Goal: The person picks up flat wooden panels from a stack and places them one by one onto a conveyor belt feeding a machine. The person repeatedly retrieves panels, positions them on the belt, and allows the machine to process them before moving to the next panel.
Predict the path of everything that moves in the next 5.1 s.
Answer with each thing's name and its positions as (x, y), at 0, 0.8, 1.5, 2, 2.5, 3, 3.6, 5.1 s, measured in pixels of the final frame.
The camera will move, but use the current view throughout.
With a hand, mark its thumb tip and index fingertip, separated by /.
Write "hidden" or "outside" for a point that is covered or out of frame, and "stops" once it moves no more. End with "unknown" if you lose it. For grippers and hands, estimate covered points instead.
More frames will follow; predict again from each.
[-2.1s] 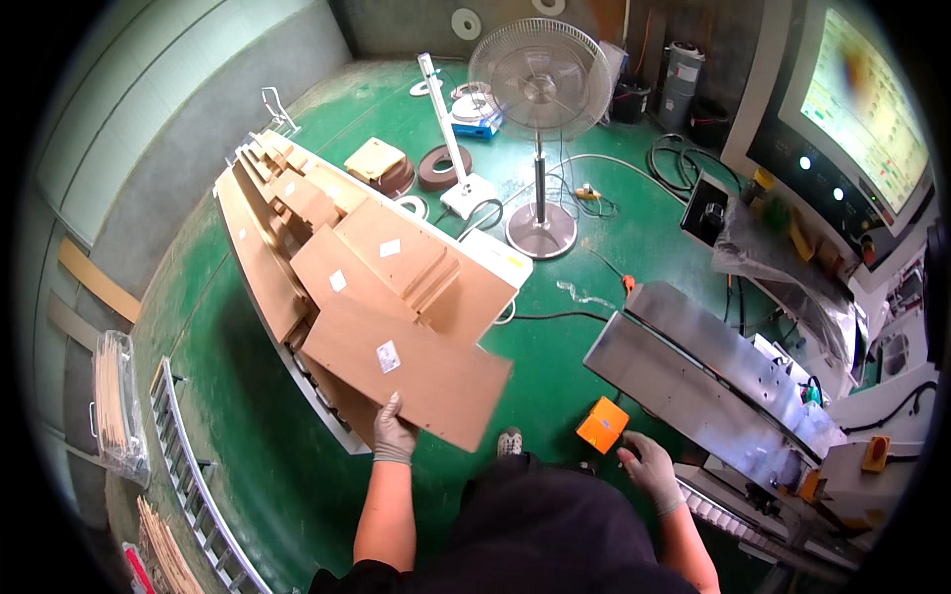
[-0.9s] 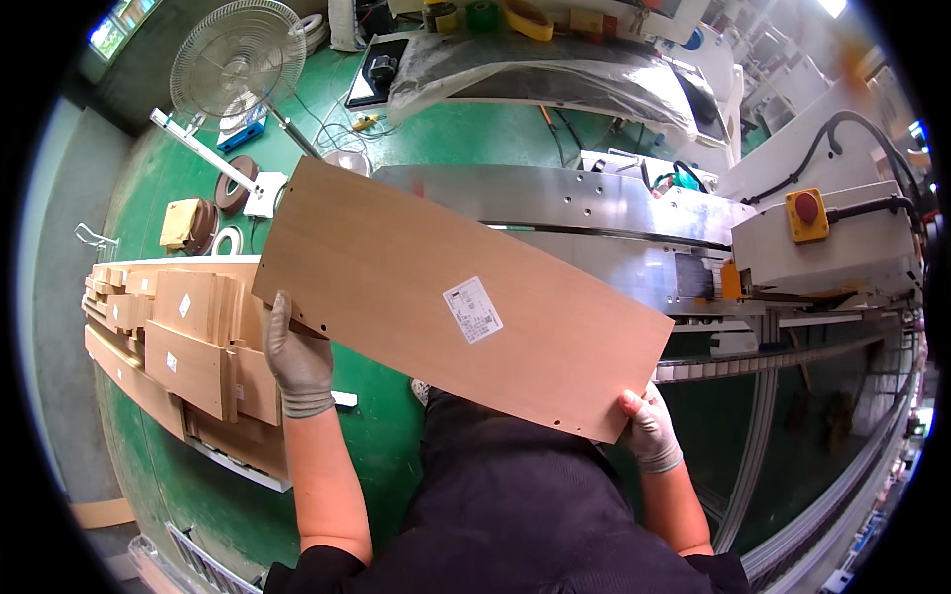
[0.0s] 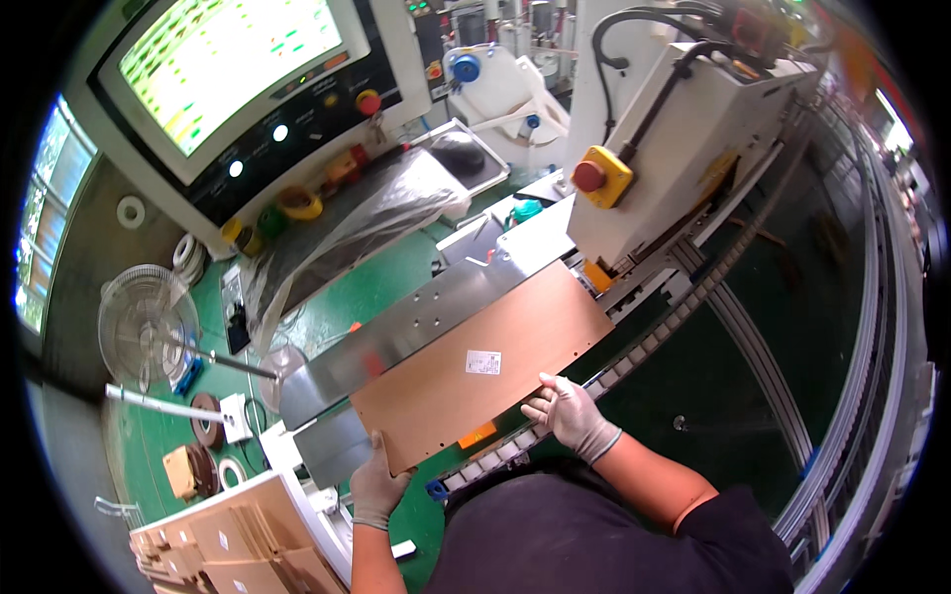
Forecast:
wooden panel with white label: (483, 362) (576, 317) (701, 262) (701, 262) hidden hidden hidden hidden
wooden panel with white label: (250, 581) (250, 581) (250, 581) (250, 581) (250, 581) (336, 539) (399, 453) (521, 327)
left hand: (412, 472)/(369, 428) (468, 460)/(454, 431) (331, 500)/(333, 497) (301, 557)/(306, 556) outside/(337, 584) (355, 556)/(354, 540) (297, 538)/(296, 525) (480, 433)/(453, 385)
right hand: (544, 376)/(534, 377) (567, 336)/(544, 362) (415, 471)/(422, 459) (423, 457)/(438, 447) (412, 468)/(421, 453) (355, 531)/(359, 534) (457, 424)/(453, 425) (605, 320)/(594, 320)

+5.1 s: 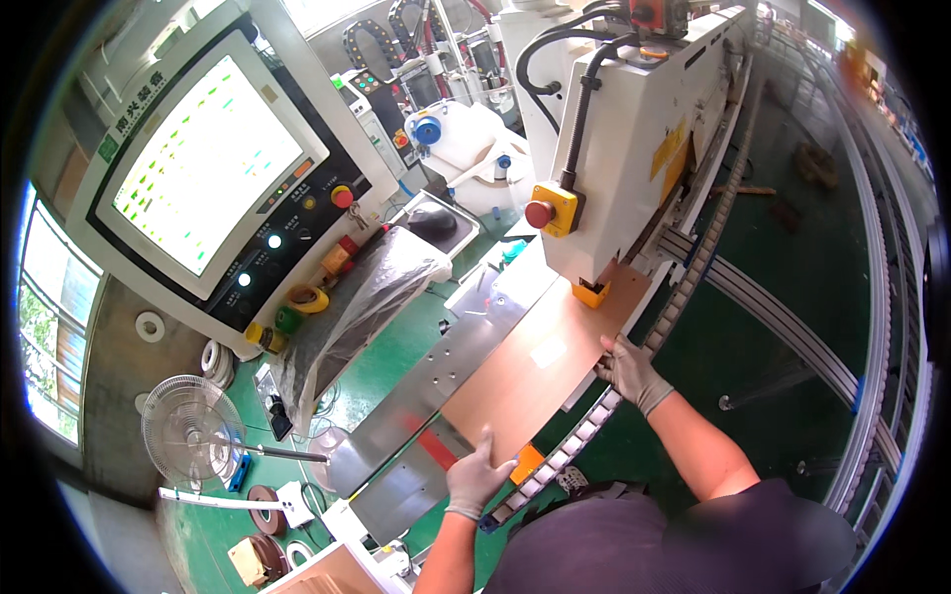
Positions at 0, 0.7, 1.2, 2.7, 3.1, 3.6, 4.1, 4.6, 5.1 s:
wooden panel with white label: (538, 361) (593, 304) hidden hidden hidden hidden hidden hidden hidden
wooden panel with white label: outside outside outside outside outside outside outside (334, 539) (417, 490)
left hand: (517, 465)/(483, 429) (460, 528)/(454, 520) outside outside outside outside outside/(398, 585) (316, 580)/(314, 559) (382, 549)/(373, 534)
right hand: (607, 335)/(598, 338) (583, 369)/(593, 360) (477, 518)/(461, 499) (472, 520)/(467, 509) (473, 523)/(467, 510) (469, 526)/(467, 510) outside/(408, 588) (480, 520)/(467, 499) (544, 432)/(541, 432)

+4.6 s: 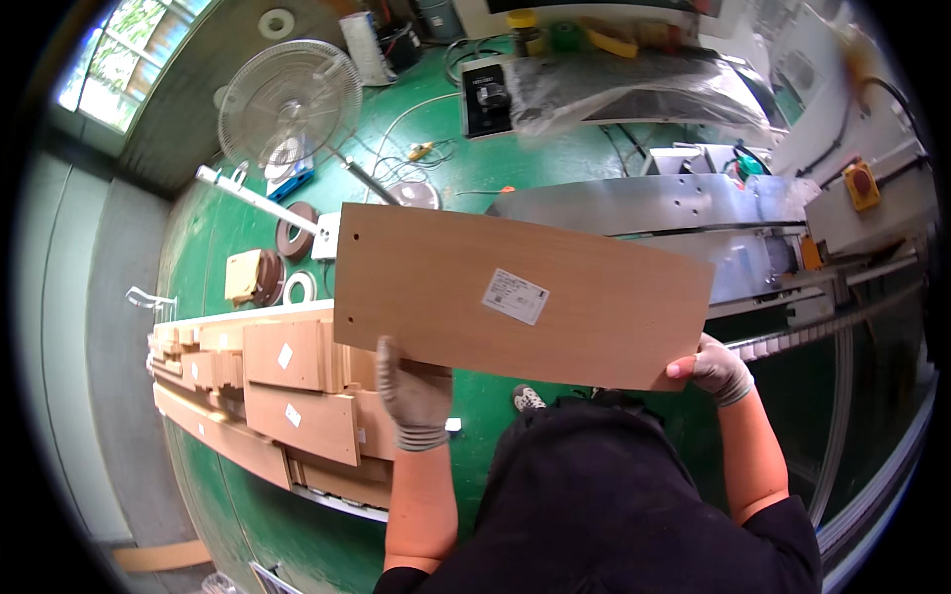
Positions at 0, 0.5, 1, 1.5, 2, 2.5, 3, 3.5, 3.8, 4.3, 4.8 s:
wooden panel with white label: (519, 297) (635, 294) (697, 276) (770, 269) (811, 270) (840, 268) hidden hidden hidden hidden hidden
wooden panel with white label: (302, 422) (302, 422) (302, 422) (302, 422) (302, 422) (302, 422) (302, 422) (307, 421) (352, 445) (341, 448) (350, 375)
left hand: (389, 341)/(403, 308) (496, 338)/(489, 312) (554, 349)/(525, 299) (663, 334)/(654, 273) (731, 319)/(732, 278) (560, 382)/(552, 371) (389, 454)/(408, 445) (372, 449)/(377, 448) (407, 471)/(417, 459) (381, 476)/(379, 461) (407, 427)/(407, 401)
right hand: (672, 371)/(648, 338) (732, 327)/(718, 325) (761, 323)/(757, 308) (787, 305)/(796, 295) (760, 314)/(747, 305) (775, 291)/(772, 281) (601, 334)/(595, 296) (605, 322)/(603, 284) (565, 330)/(562, 293) (474, 435)/(462, 384) (513, 448)/(499, 406)

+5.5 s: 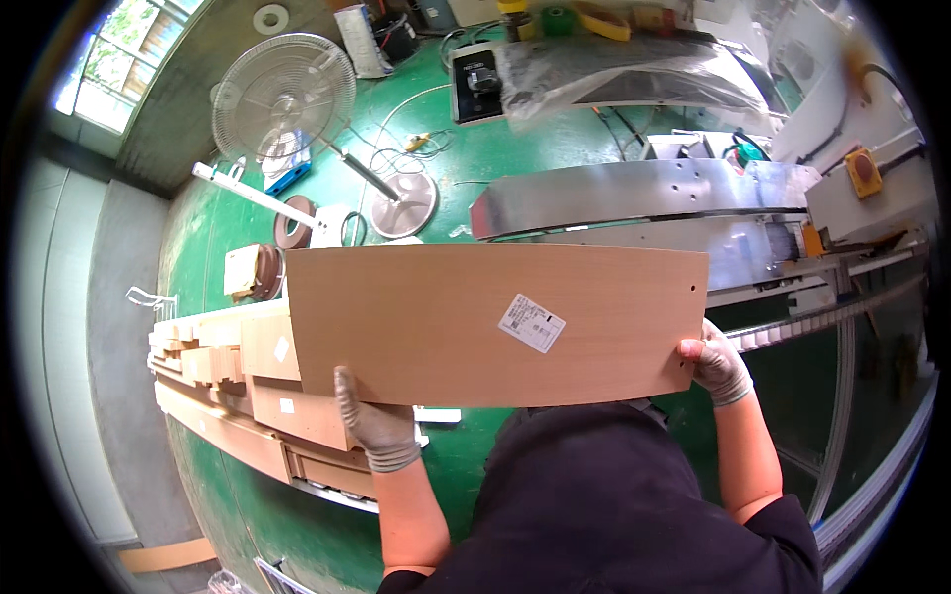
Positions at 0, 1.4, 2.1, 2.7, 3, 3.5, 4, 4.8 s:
wooden panel with white label: (502, 324) (593, 301) (679, 264) (755, 258) (785, 255) (803, 250) hidden hidden
wooden panel with drilled holes: (297, 411) (297, 411) (297, 411) (297, 411) (297, 411) (297, 411) (306, 409) (357, 441)
left hand: (337, 372)/(350, 336) (388, 357)/(393, 327) (549, 349)/(537, 283) (685, 324)/(677, 264) (699, 326)/(697, 280) (461, 371)/(451, 359) (354, 431)/(357, 439) (380, 459)/(389, 447)
right hand: (685, 350)/(660, 320) (750, 298)/(730, 288) (702, 317)/(681, 316) (796, 291)/(774, 286) (760, 318)/(742, 303) (783, 300)/(772, 288) (611, 339)/(614, 321) (575, 348)/(579, 331)

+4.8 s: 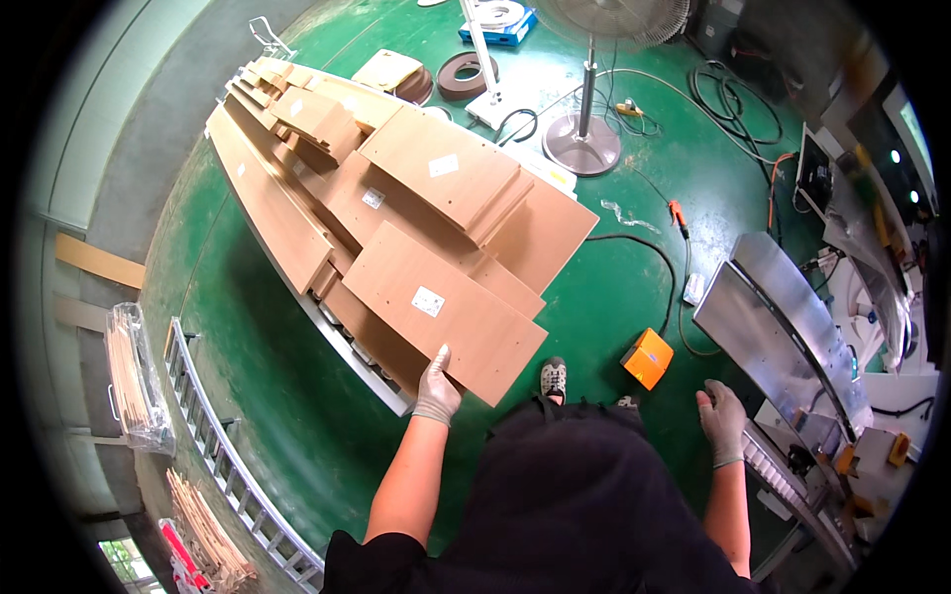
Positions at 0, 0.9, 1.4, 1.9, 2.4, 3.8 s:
wooden panel with drilled holes: (441, 312) (680, 286) (805, 358) (725, 366) (649, 305) (616, 310)
wooden panel with drilled holes: (389, 208) (389, 208) (389, 208) (389, 208) (400, 225) (436, 304)
left hand: (446, 346)/(456, 339) (658, 382)/(655, 346) (747, 321)/(753, 305) (689, 368)/(686, 355) (437, 290)/(428, 300) (443, 350)/(458, 348)
right hand: (702, 394)/(709, 384) (733, 429)/(718, 398) (759, 486)/(751, 456) (762, 465)/(751, 443) (729, 412)/(712, 391) (714, 407)/(697, 388)

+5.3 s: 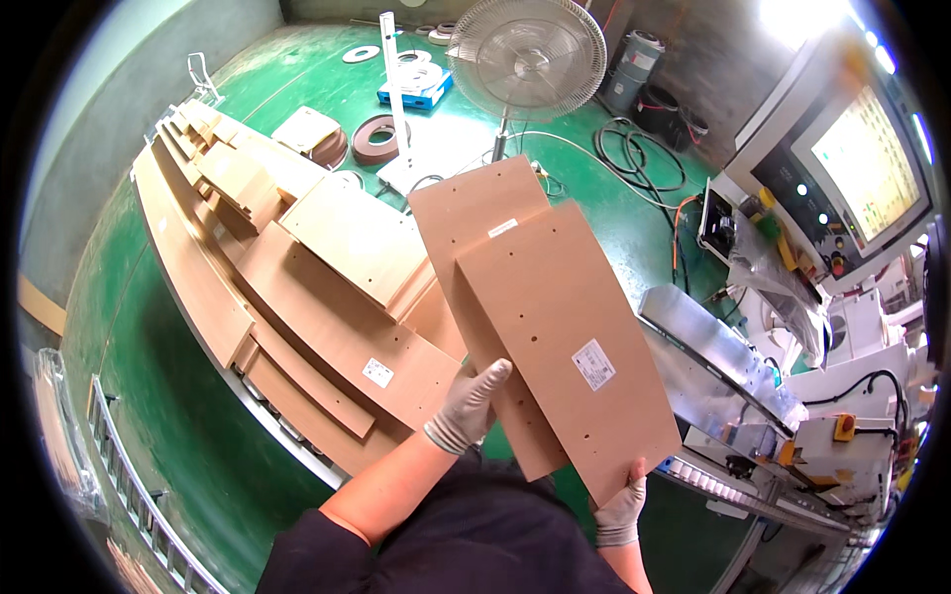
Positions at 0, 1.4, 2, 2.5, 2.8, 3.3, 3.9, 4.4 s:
wooden panel with drilled holes: (572, 352) (618, 354) (454, 387) (415, 392) (407, 380) (404, 418) (404, 480) (439, 509)
wooden panel with drilled holes: (473, 238) (534, 354) (436, 435) (404, 429) (396, 417) (420, 386) (417, 457) (438, 469)
long wooden panel: (339, 327) (340, 331) (304, 314) (308, 301) (300, 297) (347, 344) (338, 435) (255, 504)
left hand: (503, 363)/(519, 342) (400, 404)/(404, 406) (346, 410)/(385, 400) (376, 403)/(391, 400) (367, 396)/(388, 393) (305, 395)/(332, 378) (264, 456)/(293, 412) (324, 548)/(342, 504)
right hand: (643, 460)/(621, 437) (668, 458)/(649, 442) (557, 435)/(551, 418) (497, 433)/(493, 422) (483, 419)/(476, 411) (498, 479)/(506, 441) (521, 515)/(526, 479) (553, 495)/(541, 451)

